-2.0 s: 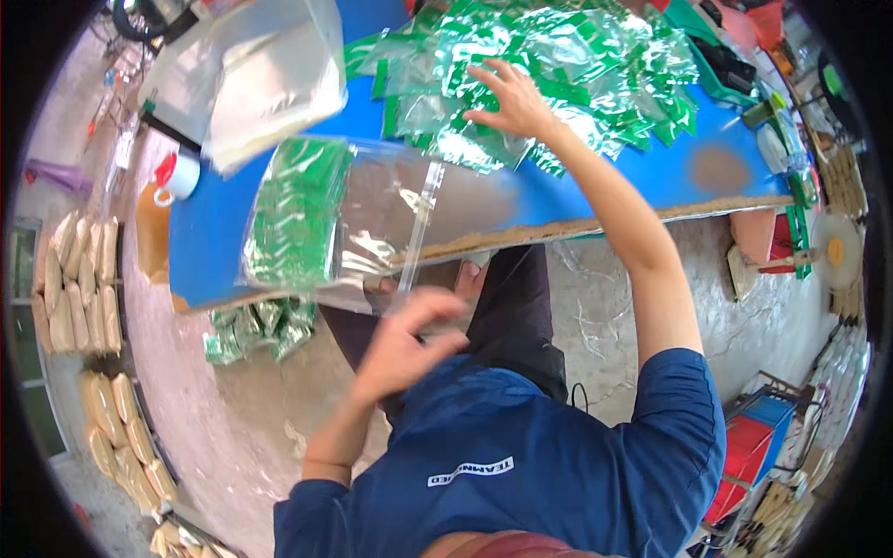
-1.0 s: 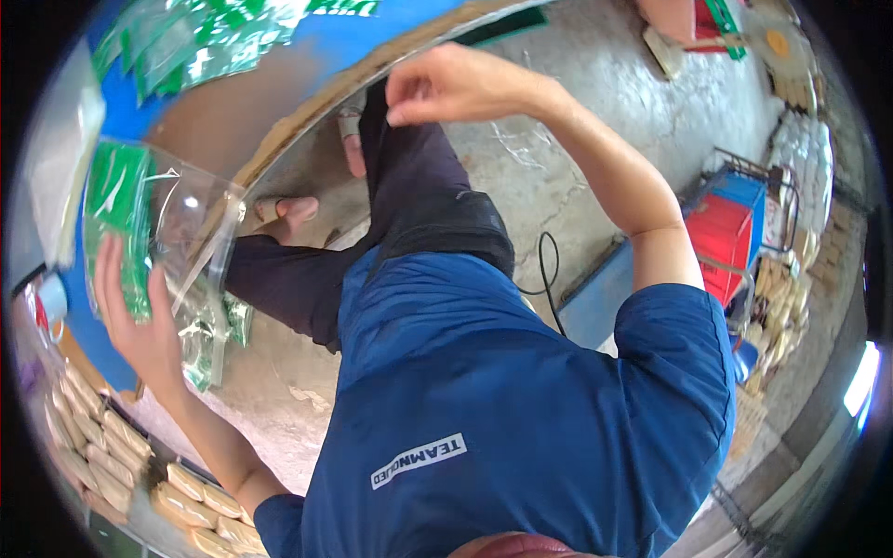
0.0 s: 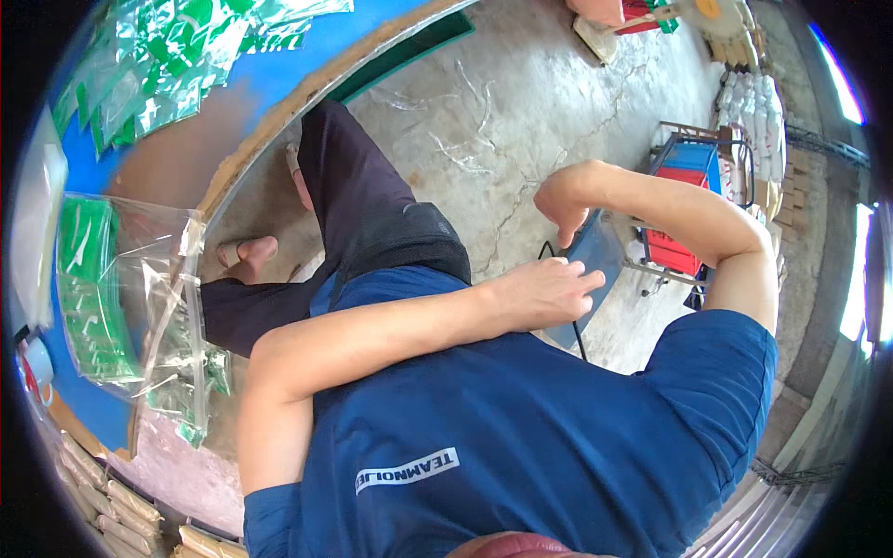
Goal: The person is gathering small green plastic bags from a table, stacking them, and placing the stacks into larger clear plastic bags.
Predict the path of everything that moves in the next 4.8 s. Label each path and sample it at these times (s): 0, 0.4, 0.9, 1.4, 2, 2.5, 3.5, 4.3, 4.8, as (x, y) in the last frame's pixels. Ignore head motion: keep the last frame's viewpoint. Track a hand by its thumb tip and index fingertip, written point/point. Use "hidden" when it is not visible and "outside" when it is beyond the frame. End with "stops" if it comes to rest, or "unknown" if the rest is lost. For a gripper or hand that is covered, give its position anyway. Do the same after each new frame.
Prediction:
black cable: (569, 310) (613, 303) (669, 321) (635, 297) (723, 356) hidden hidden hidden hidden
left hand: (567, 309)/(570, 301) (591, 303)/(593, 291) (623, 372)/(633, 359) (356, 281)/(361, 261) (351, 246)/(357, 224) (359, 248)/(365, 229) (303, 450)/(310, 433) outside outside
right hand: (565, 251)/(572, 223) (571, 257)/(553, 251) (582, 317)/(576, 312) (550, 333)/(557, 336) (627, 384)/(617, 383) (672, 341)/(656, 345) (536, 308)/(527, 315) (405, 163)/(403, 162) (405, 162)/(404, 164)

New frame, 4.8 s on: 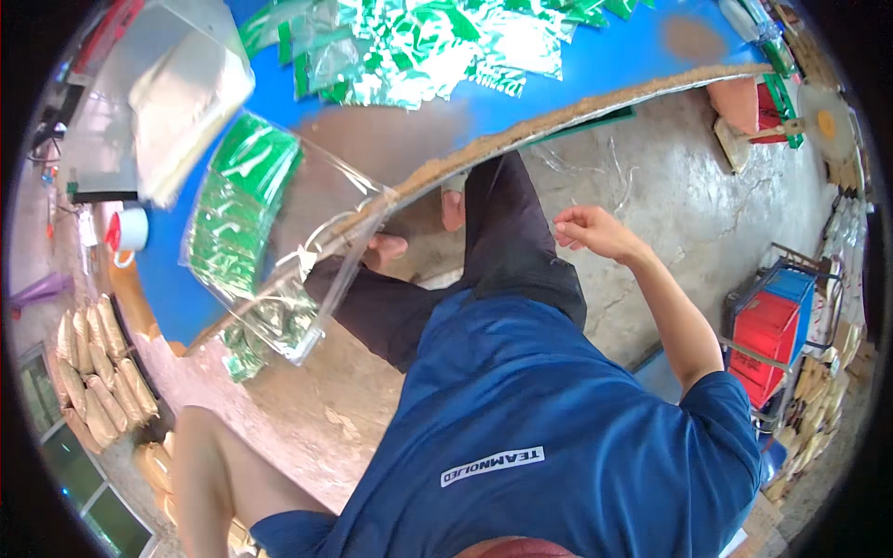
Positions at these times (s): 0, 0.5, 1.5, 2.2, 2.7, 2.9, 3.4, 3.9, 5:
stack of small green bags: hidden hidden (429, 144) (390, 194) (382, 204) (372, 203) (367, 202) (379, 205) (372, 224)
small green and clear bag: hidden hidden hidden (433, 69) (426, 127) (387, 167) hidden hidden hidden
left hand: outside (312, 335)/(319, 314) (337, 253)/(325, 242) (414, 210)/(411, 195) (391, 226)/(390, 211) (386, 226)/(387, 214) (375, 229)/(381, 215) (386, 236)/(390, 213) (392, 255)/(386, 229)
right hand: (557, 226)/(554, 227) (524, 177)/(514, 166) (461, 181)/(442, 121) (454, 179)/(428, 162) (454, 137)/(440, 113) (416, 185)/(397, 163) (428, 133)/(424, 103) (456, 123)/(452, 91) (385, 183)/(374, 163)

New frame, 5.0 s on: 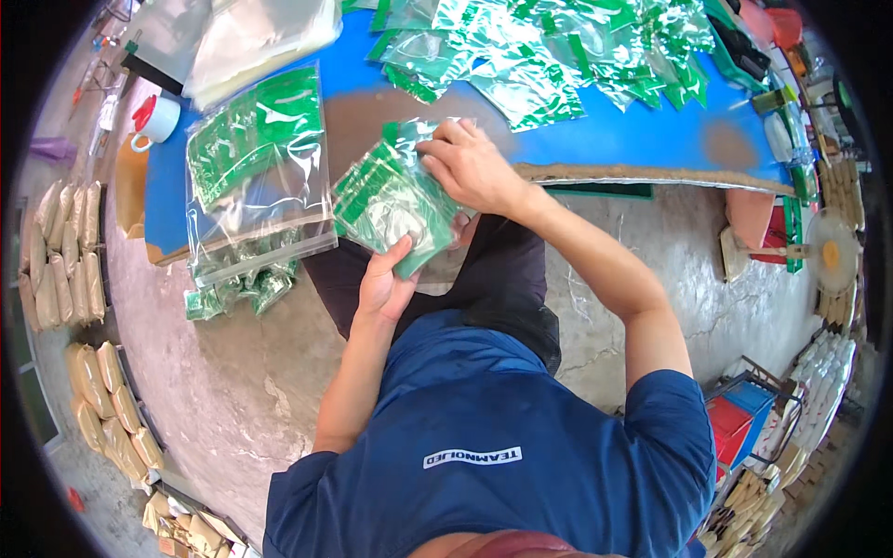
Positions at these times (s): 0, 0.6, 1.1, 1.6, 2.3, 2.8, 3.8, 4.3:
stack of small green bags: (395, 205) (394, 194) (375, 188) (395, 199) (385, 203) (351, 215) (392, 201) (368, 219)
small green and clear bag: (527, 95) (475, 110) (409, 148) hidden hidden hidden hidden hidden
small green and clear bag: hidden hidden hidden (425, 70) (416, 71) (383, 153) hidden hidden
left hand: (403, 239)/(405, 215) (400, 223)/(400, 203) (384, 230)/(401, 199) (409, 231)/(404, 205) (398, 240)/(392, 213) (369, 244)/(365, 216) (405, 235)/(401, 206) (379, 252)/(377, 222)
right hand: (425, 169)/(420, 149) (450, 170)/(453, 152) (451, 161)/(437, 155) (461, 187)/(457, 165) (432, 98)/(422, 79) (413, 184)/(403, 159) (433, 134)/(430, 123) (430, 139)/(424, 129)

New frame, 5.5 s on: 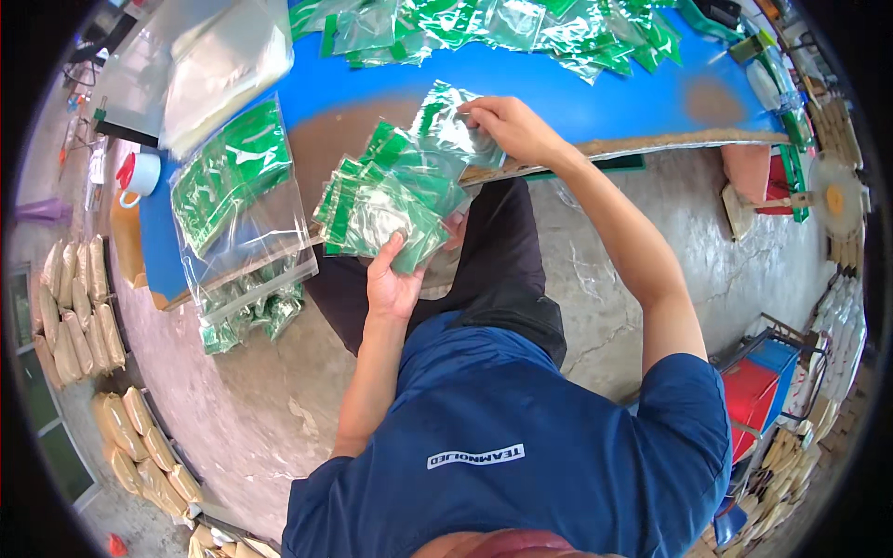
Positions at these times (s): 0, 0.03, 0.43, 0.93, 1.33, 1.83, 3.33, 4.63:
stack of small green bags: (382, 212) (382, 212) (390, 201) (391, 133) (373, 113) (354, 143) (376, 230) (377, 222)
small green and clear bag: (458, 126) (454, 128) (418, 157) hidden hidden hidden hidden hidden
left hand: (400, 235)/(405, 209) (398, 234)/(403, 210) (397, 234)/(402, 212) (397, 179)/(343, 107) (403, 153)/(317, 87) (385, 180)/(362, 143) (371, 272)/(380, 240) (367, 259)/(370, 233)
right hand: (480, 111)/(467, 108) (476, 108)/(461, 108) (424, 119)/(428, 114) (403, 173)/(402, 75) (397, 148)/(403, 80) (396, 146)/(366, 95) (464, 190)/(460, 150) (498, 247)/(494, 221)

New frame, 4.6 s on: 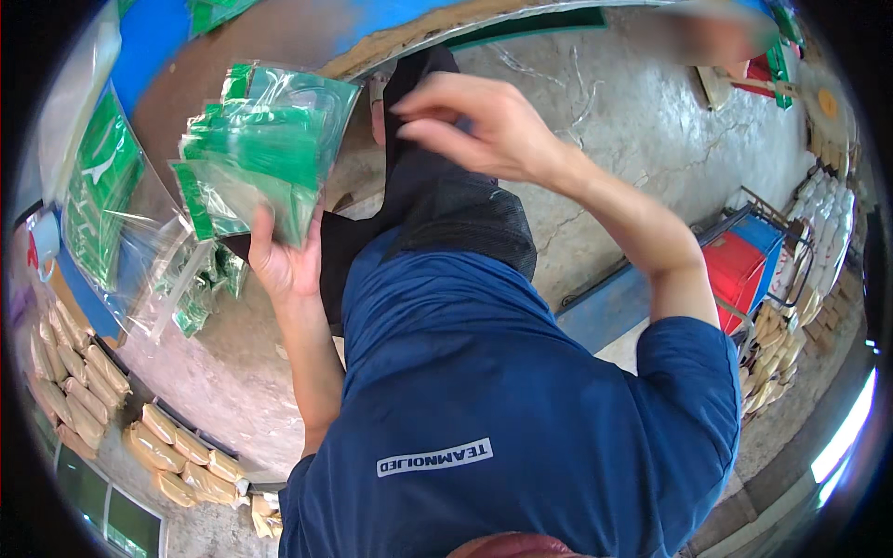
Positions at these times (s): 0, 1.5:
stack of small green bags: (262, 156) (249, 175)
right hand: (421, 142)/(409, 107) (281, 24)/outside

